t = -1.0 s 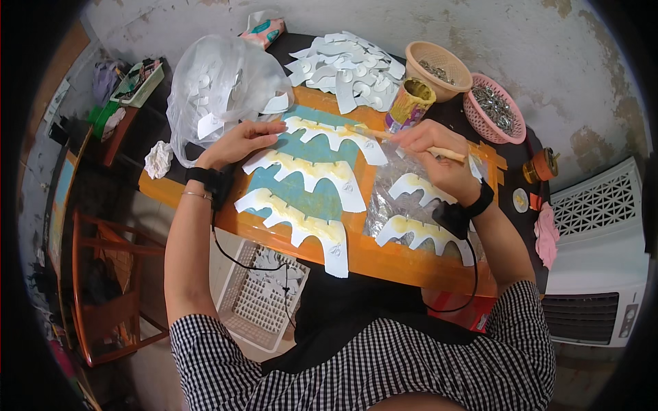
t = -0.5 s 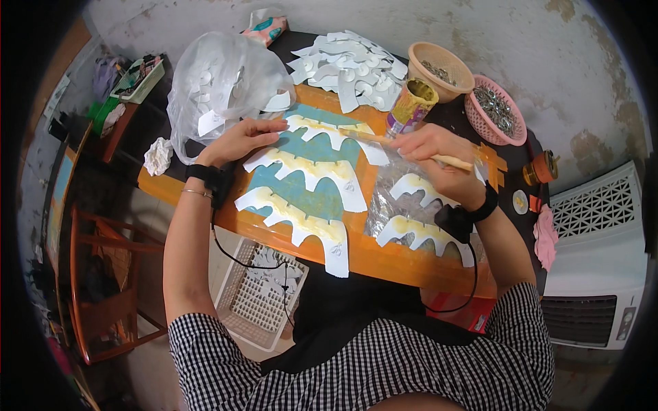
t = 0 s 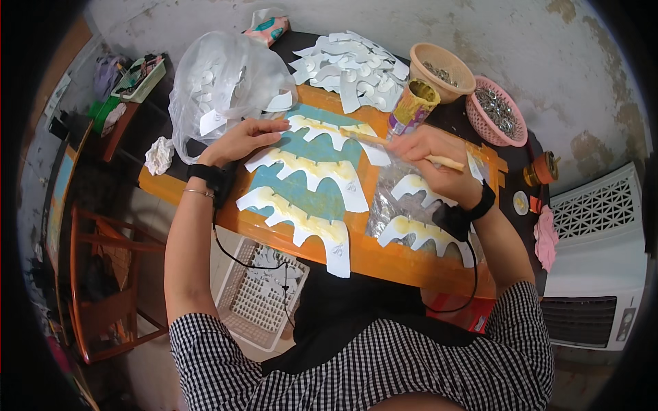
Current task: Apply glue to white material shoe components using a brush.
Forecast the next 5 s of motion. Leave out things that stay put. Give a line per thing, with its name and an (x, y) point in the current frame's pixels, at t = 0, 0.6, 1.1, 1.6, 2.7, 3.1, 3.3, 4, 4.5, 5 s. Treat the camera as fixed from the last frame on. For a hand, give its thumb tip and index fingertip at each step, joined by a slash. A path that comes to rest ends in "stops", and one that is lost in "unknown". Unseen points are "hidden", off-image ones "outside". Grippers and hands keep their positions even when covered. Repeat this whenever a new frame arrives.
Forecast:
wooden-handled glue brush: (402, 149) (414, 147) (398, 148) (390, 152) (399, 127) (401, 127) (403, 118) (393, 121) (388, 126) (393, 133)
right hand: (411, 158)/(411, 159) (418, 155)/(417, 156) (408, 155)/(406, 158) (403, 162)/(401, 164) (404, 125)/(414, 123) (406, 124)/(416, 123) (408, 116)/(418, 117) (396, 120)/(404, 122) (392, 128)/(400, 130) (386, 137)/(394, 139)

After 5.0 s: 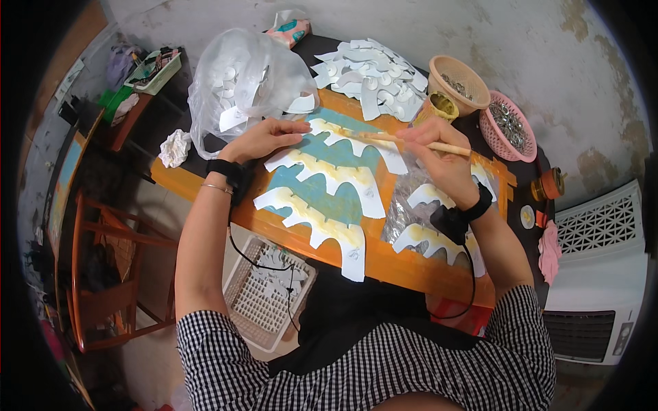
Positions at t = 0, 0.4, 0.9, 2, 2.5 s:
wooden-handled glue brush: (413, 142) (399, 136) (368, 139) (382, 141) (384, 147)
right hand: (406, 146)/(414, 148) (389, 143)/(399, 145) (375, 146)/(378, 150) (405, 150)/(403, 154) (411, 170)/(411, 169)

